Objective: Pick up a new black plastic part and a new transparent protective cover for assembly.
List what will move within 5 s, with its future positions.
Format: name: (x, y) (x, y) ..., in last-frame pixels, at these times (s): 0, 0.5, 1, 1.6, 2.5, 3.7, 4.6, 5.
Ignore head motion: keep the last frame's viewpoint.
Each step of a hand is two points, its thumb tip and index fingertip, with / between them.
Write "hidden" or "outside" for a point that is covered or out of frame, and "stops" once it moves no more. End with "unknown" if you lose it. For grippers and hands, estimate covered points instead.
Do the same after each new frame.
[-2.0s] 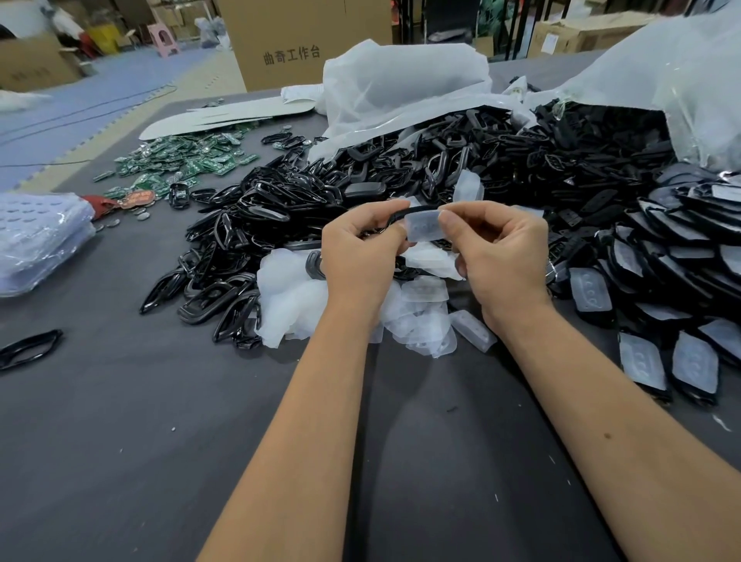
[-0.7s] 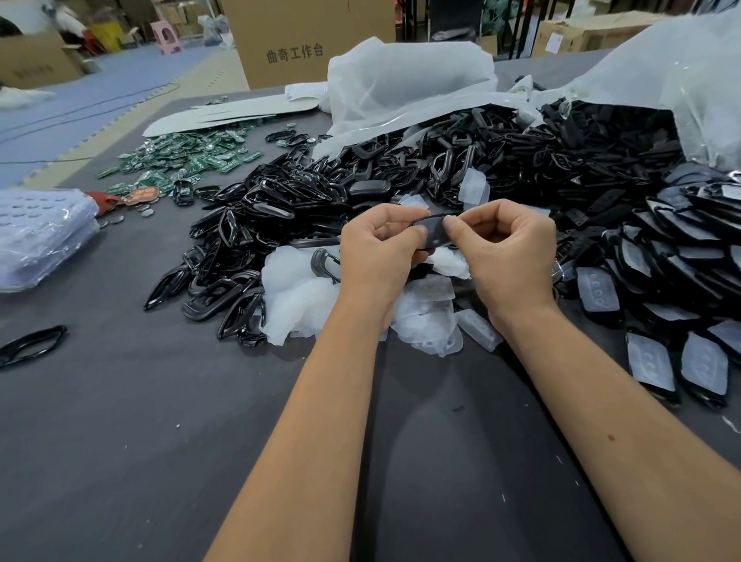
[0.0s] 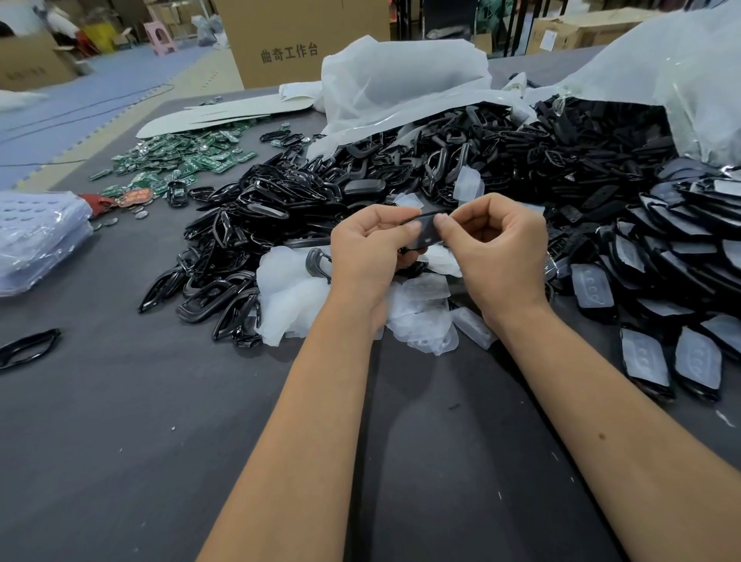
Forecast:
black key fob shell: (425, 229) (425, 229) (427, 228) (426, 224) (430, 220) (425, 229) (420, 209) (413, 206)
left hand: (419, 230)/(419, 217) (421, 229)/(419, 218) (422, 228)/(420, 221) (427, 228)/(421, 216) (420, 217)/(397, 217) (406, 228)/(412, 215) (409, 218)/(407, 207) (400, 211)/(402, 206)
right hand: (440, 215)/(450, 223) (437, 216)/(447, 224) (441, 214)/(450, 223) (444, 206)/(446, 228) (438, 212)/(446, 234) (441, 223)/(438, 234) (433, 215)/(423, 218) (429, 230)/(425, 207)

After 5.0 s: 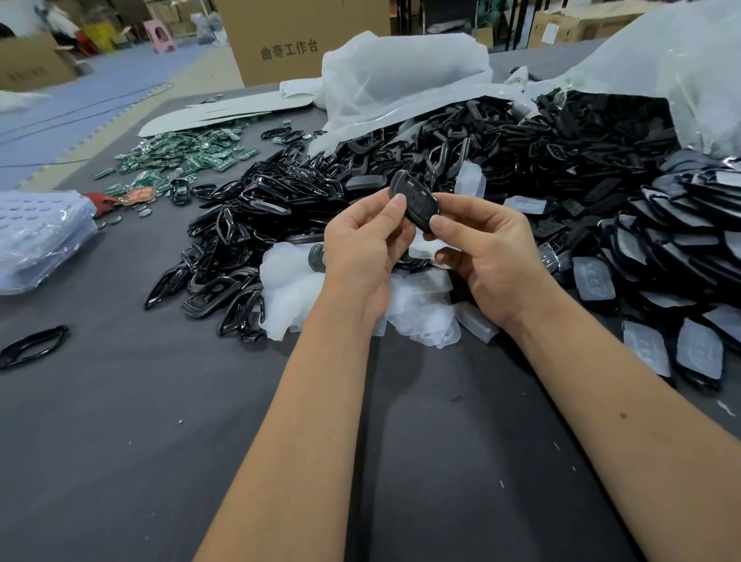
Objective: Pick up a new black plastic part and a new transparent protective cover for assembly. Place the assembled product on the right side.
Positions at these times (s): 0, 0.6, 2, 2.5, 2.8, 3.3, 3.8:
black key fob shell: (415, 200) (423, 196) (713, 173) hidden hidden hidden hidden
left hand: (402, 206)/(403, 201) (407, 200)/(413, 195) (671, 207)/(702, 158) (472, 227)/(489, 214) (418, 197)/(424, 181) (428, 193)/(425, 177) (395, 210)/(385, 181)
right hand: (431, 224)/(427, 202) (441, 218)/(442, 190) outside/(726, 160) (541, 199)/(521, 194) (500, 195)/(492, 176) (506, 146)/(523, 172) (458, 196)/(449, 184)

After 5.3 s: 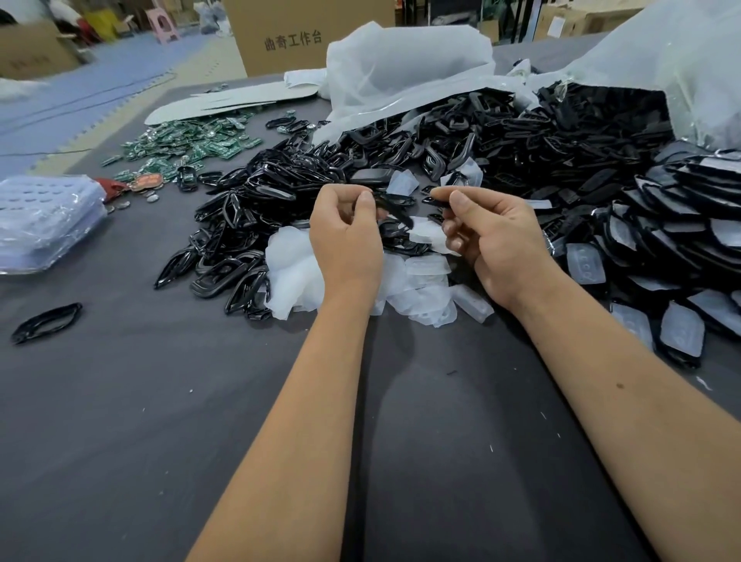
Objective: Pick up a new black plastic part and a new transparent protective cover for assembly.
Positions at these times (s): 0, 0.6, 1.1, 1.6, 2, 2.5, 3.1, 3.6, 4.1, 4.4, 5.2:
black key fob shell: (389, 209) (412, 218) (418, 213) (414, 215) (360, 185) (366, 192) (387, 219) (380, 198) (403, 207) (411, 215) (411, 221)
black button insert: (438, 203) (418, 218) (419, 217) (414, 220) (363, 185) (368, 192) (389, 220) (384, 198) (404, 207) hidden hidden
translucent protective cover: hidden hidden hidden hidden hidden hidden (416, 234) (447, 199) (426, 214) (421, 219) (417, 220)
left hand: (361, 202)/(371, 201) (389, 223)/(404, 210) (407, 224)/(404, 212) (403, 221)/(397, 212) (346, 194)/(337, 187) (354, 199)/(350, 190) (379, 218)/(380, 207) (370, 205)/(365, 195) (388, 214)/(390, 201) (394, 213)/(401, 205) (377, 193)/(411, 208)
right hand: (450, 201)/(434, 198) (428, 214)/(438, 213) (427, 213)/(446, 204) (420, 217)/(432, 218) (372, 275)/(393, 259) (381, 283)/(393, 262) (419, 217)/(428, 224) (462, 190)/(469, 197) (440, 204)/(444, 201) (432, 210)/(439, 213) (432, 208)/(443, 216)

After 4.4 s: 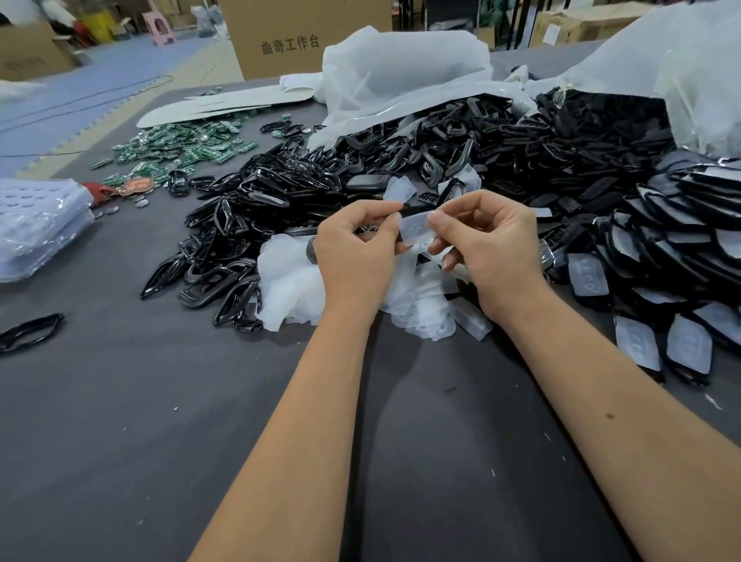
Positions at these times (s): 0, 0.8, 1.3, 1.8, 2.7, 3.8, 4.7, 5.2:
black key fob shell: (408, 224) (408, 230) (419, 228) (417, 229) (421, 223) (418, 228) (406, 204) (402, 204)
left hand: (390, 221)/(398, 213) (373, 201)/(408, 216) (413, 234)/(413, 217) (410, 234)/(411, 217) (416, 230)/(410, 216) (406, 233)/(406, 216) (391, 211)/(390, 206) (389, 206)/(396, 206)
right hand: (430, 218)/(437, 222) (430, 216)/(441, 225) (429, 215)/(443, 227) (426, 216)/(442, 226) (427, 218)/(441, 216) (444, 214)/(429, 208) (415, 224)/(416, 223) (424, 230)/(421, 201)

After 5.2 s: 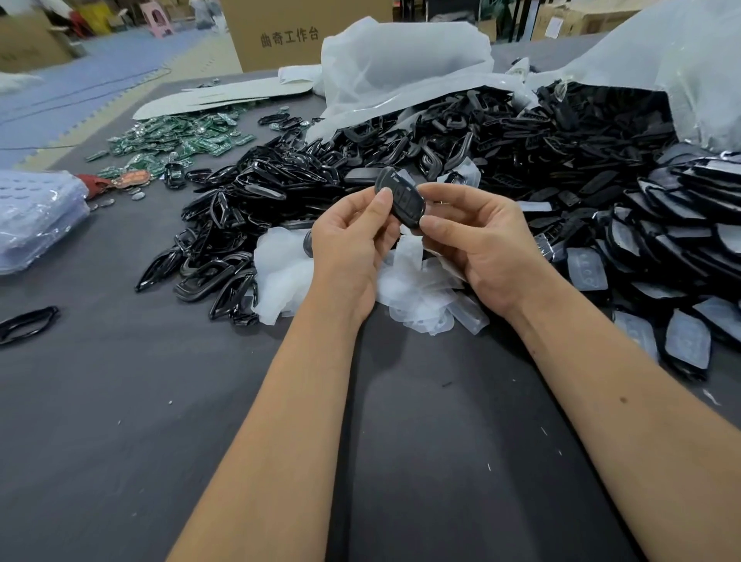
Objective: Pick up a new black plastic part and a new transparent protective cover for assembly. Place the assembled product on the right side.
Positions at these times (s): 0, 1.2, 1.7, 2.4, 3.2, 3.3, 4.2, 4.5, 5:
black key fob shell: (401, 197) (416, 209) (422, 208) (481, 193) hidden hidden hidden hidden hidden
black key fob shell: hidden hidden hidden hidden hidden hidden hidden (357, 180) (387, 207)
black button insert: hidden hidden hidden hidden hidden hidden hidden (429, 195) (409, 214)
left hand: (387, 199)/(394, 200) (403, 208)/(408, 220) (406, 206)/(418, 216) (462, 203)/(471, 177) (597, 198)/(612, 168) (560, 210)/(573, 189) (424, 171)/(414, 169) (359, 192)/(362, 190) (366, 220)/(374, 203)
right hand: (422, 224)/(419, 194) (429, 216)/(429, 203) (438, 212)/(442, 191) (494, 213)/(494, 200) (734, 133)/(681, 125) (634, 163)/(589, 155) (494, 177)/(493, 175) (440, 189)/(428, 195) (421, 226)/(423, 216)

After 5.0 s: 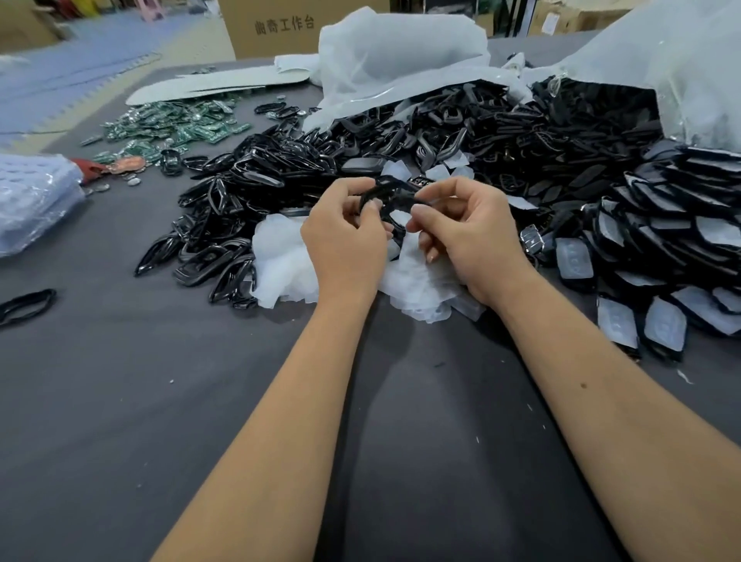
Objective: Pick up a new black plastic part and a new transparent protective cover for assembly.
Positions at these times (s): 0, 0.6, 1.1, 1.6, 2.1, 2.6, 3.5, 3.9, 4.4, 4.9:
black key fob shell: (384, 195) (404, 208) (407, 205) (405, 205) (341, 185) (373, 193) (348, 189) (386, 202) (389, 208) (394, 211)
black button insert: (406, 202) (408, 210) (410, 209) (406, 210) (345, 185) (376, 193) (352, 189) (389, 201) hidden hidden
translucent protective cover: hidden hidden hidden hidden hidden (427, 188) (390, 226) (420, 194) (406, 208) (399, 210)
left hand: (364, 207)/(372, 191) (387, 210)/(395, 194) (400, 214)/(400, 195) (396, 218)/(399, 200) (335, 192)/(331, 177) (362, 199)/(362, 185) (337, 197)/(334, 179) (375, 212)/(382, 187) (380, 217)/(388, 191) (371, 218)/(397, 195)
right hand: (417, 214)/(419, 204) (418, 209)/(420, 206) (416, 207)/(424, 206) (412, 208)/(425, 210) (360, 269)/(382, 257) (424, 200)/(436, 196) (382, 227)/(396, 225) (423, 197)/(429, 197) (417, 202)/(423, 196) (409, 203)/(414, 203)

